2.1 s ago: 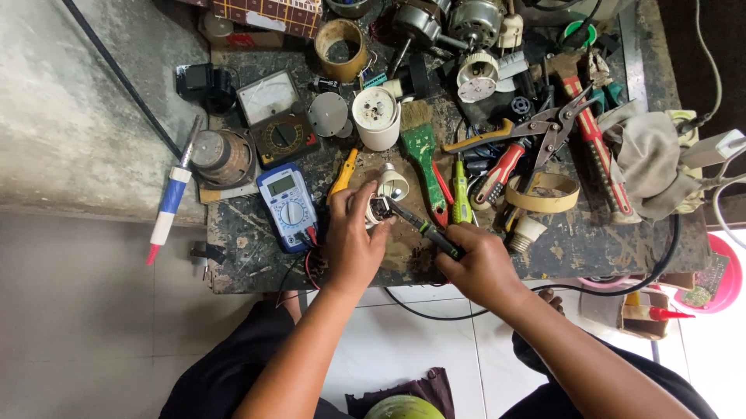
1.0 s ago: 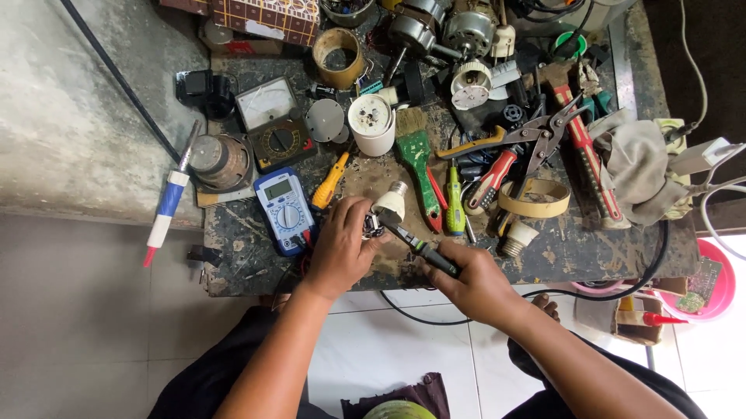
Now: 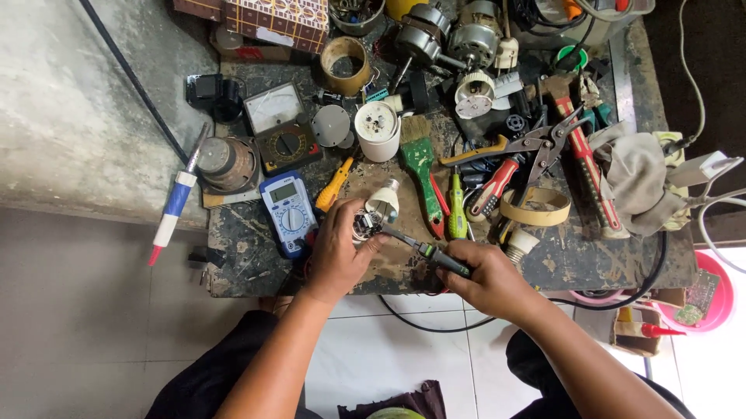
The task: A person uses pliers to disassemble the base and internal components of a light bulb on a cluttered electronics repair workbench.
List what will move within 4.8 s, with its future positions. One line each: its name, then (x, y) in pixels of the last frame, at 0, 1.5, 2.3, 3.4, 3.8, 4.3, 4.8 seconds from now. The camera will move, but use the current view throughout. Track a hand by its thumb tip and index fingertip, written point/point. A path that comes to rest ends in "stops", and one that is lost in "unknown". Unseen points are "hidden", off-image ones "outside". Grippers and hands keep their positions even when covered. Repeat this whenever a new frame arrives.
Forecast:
green and black handled pliers: (427, 250) (428, 223) (448, 175) stops
white spiral bulb body with circuit board: (365, 227) (377, 249) stops
small teal capacitor: hidden (374, 205) (377, 209) (403, 215) stops
left hand: (390, 231)/(368, 201) (368, 209)/(370, 203) (368, 205)/(378, 199) (399, 217)/(400, 211) (400, 218)/(398, 213) (402, 224)/(404, 221) (393, 217)/(398, 212)
right hand: (443, 274)/(443, 276) (451, 235)/(461, 240) (445, 202)/(452, 192) (414, 213)/(420, 222) (408, 218)/(409, 213) (416, 223)/(402, 209) (413, 222)/(413, 219)

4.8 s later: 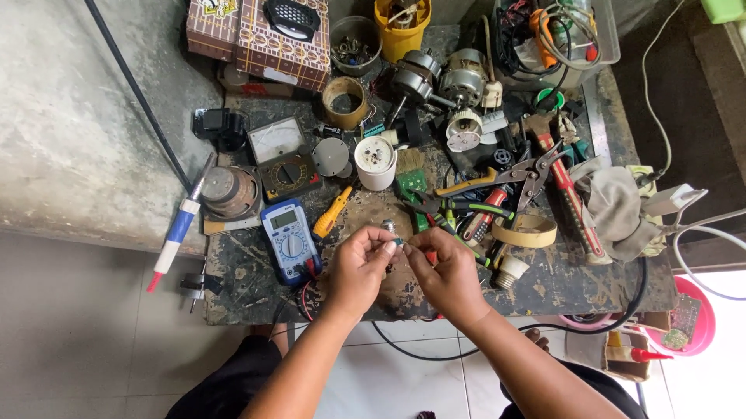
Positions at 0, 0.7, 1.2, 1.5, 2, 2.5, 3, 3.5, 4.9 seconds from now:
small teal capacitor: (399, 242) (411, 249) (411, 255) (401, 241) (398, 237) (400, 247) (399, 249) (395, 252) (413, 237)
left hand: (391, 244)/(396, 239) (407, 254)/(406, 230) (406, 255)/(406, 245) (397, 245)/(394, 243) (393, 242)/(388, 242) (392, 243)/(390, 245) (393, 244)/(389, 244) (391, 244)/(388, 242) (381, 238)/(380, 230)
right hand: (410, 248)/(410, 245) (401, 248)/(395, 250) (389, 255)/(388, 261) (398, 253)/(396, 259) (402, 252)/(407, 253) (406, 248)/(408, 252) (408, 245)/(405, 246) (403, 252)/(402, 246) (415, 248)/(420, 240)

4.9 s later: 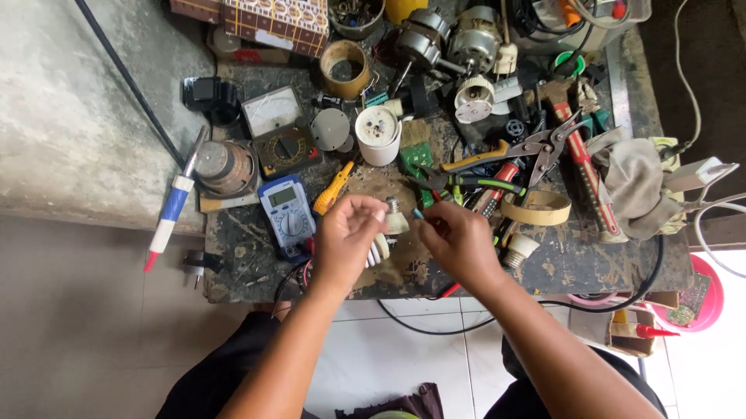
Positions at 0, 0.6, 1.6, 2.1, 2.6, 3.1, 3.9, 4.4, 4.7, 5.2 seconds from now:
white spiral bulb body with circuit board: (378, 249) (377, 238) (393, 244) (385, 257) (381, 255) (388, 248) (387, 244) (378, 244) (378, 245) (381, 252)
cream bulb cap with metal screw base: (395, 219) (395, 209) (409, 207) (409, 216) (411, 221) (413, 213) (398, 213) (394, 214) stops
left hand: (384, 216)/(383, 207) (390, 253)/(380, 226) (398, 257)/(408, 216) (371, 247)/(395, 207) (369, 233)/(393, 206) (380, 220)/(399, 198) (387, 231)/(387, 193) (384, 232)/(377, 198) (382, 230)/(378, 198) (382, 230)/(387, 199)
right hand: (420, 226)/(425, 217) (427, 225)/(431, 204) (414, 250)/(408, 236) (404, 261)/(403, 247) (396, 259)/(396, 249) (399, 260)/(401, 242) (392, 266)/(394, 234) (396, 261)/(395, 235) (393, 264)/(391, 239) (400, 247)/(392, 243)

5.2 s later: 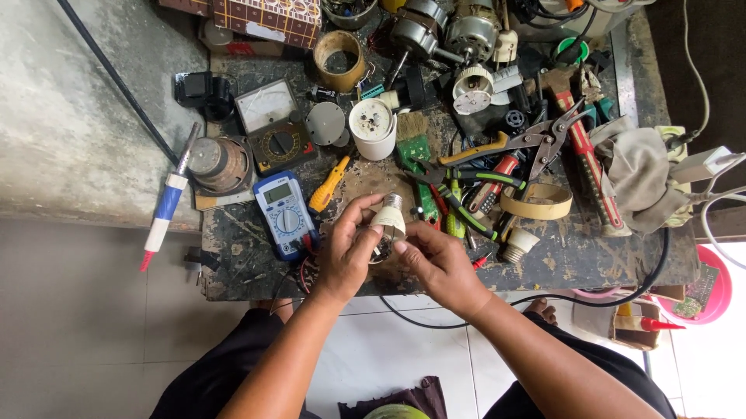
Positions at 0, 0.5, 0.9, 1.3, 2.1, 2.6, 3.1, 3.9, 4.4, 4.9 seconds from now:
green and black handled pliers: (449, 182) (449, 182) (449, 182) (449, 182) (453, 176) (523, 155) (440, 214) (427, 232) (411, 242) (413, 253)
white spiral bulb body with circuit board: (378, 249) (377, 258) (376, 263) (380, 260) (369, 255) (364, 242) (371, 242) (364, 234) (359, 241) (360, 246)
cream bulb cap with metal screw base: (389, 215) (394, 220) (397, 224) (393, 219) (373, 215) (358, 203) (358, 203) (374, 207) (366, 204) (371, 211)
left hand: (379, 227)/(384, 195) (385, 221)/(392, 192) (392, 220)/(401, 198) (388, 214)/(389, 199) (354, 203)/(375, 203) (339, 193)/(357, 193) (345, 192)/(353, 183) (386, 218)/(364, 182) (355, 199)/(357, 175) (357, 198)/(372, 215)
right hand: (398, 244)/(390, 240) (404, 237)/(398, 257) (405, 240)/(401, 257) (408, 234)/(402, 250) (470, 203)/(476, 195) (500, 179)/(506, 184) (449, 249)/(464, 242) (443, 259)/(438, 244) (427, 267)/(425, 264) (424, 278)/(425, 282)

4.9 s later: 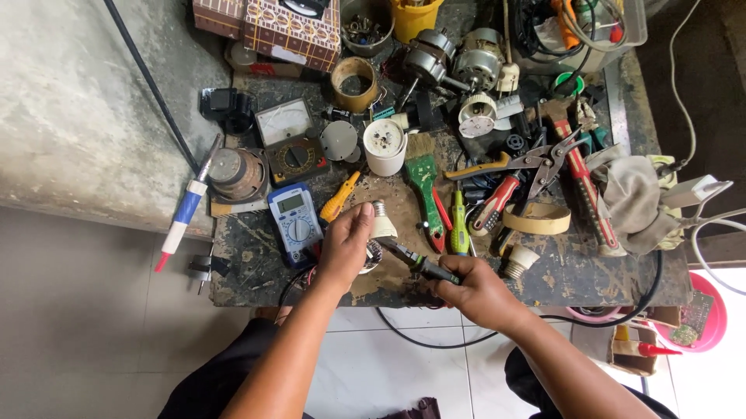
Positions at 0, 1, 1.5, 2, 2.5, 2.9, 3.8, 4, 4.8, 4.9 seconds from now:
green and black handled pliers: (420, 264) (431, 257) (418, 267) (415, 250) (439, 218) (425, 246) (400, 230) (428, 227) (433, 235) (446, 231)
white spiral bulb body with circuit board: (368, 256) (379, 253) (368, 261) (367, 261) (372, 257) (358, 252) (376, 296) (375, 292) (377, 289) (361, 297)
cream bulb cap with metal screw base: (381, 222) (390, 221) (386, 227) (388, 212) (421, 180) (397, 200) stops
left hand: (368, 210)/(380, 228) (388, 214)/(390, 226) (382, 218)/(387, 234) (369, 199)/(386, 222) (356, 192)/(376, 204) (318, 191)/(355, 192) (338, 246)/(350, 204) (317, 237)/(355, 211) (411, 323)/(390, 267) (381, 325)/(366, 271)
right hand: (430, 289)/(431, 293) (438, 280)/(445, 276) (422, 288)/(432, 298) (421, 276)/(427, 284) (433, 238)/(435, 246) (439, 263)/(441, 270) (388, 267)/(413, 268) (405, 262)/(431, 266) (381, 261)/(421, 271) (390, 268)/(426, 275)

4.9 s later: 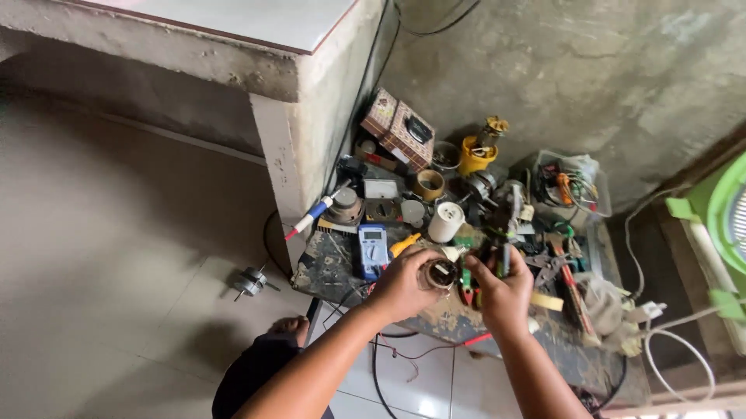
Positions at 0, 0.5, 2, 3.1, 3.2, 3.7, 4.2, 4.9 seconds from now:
green and black handled pliers: (505, 235) (545, 219) (449, 266) stops
white spiral bulb body with circuit board: (438, 275) (420, 237) (410, 235) (410, 240) (409, 240) (406, 243) (405, 245) (396, 242)
left hand: (447, 295)/(445, 260) (428, 253)/(426, 227) (410, 248)/(412, 217) (412, 254)/(412, 215) (411, 258)/(411, 218) (416, 253)/(409, 235) (406, 240)/(408, 236) (387, 245)/(399, 226)
right hand: (463, 258)/(484, 266) (507, 228)/(522, 237) (452, 286)/(456, 279) (454, 289)/(455, 280) (452, 288)/(455, 279) stops

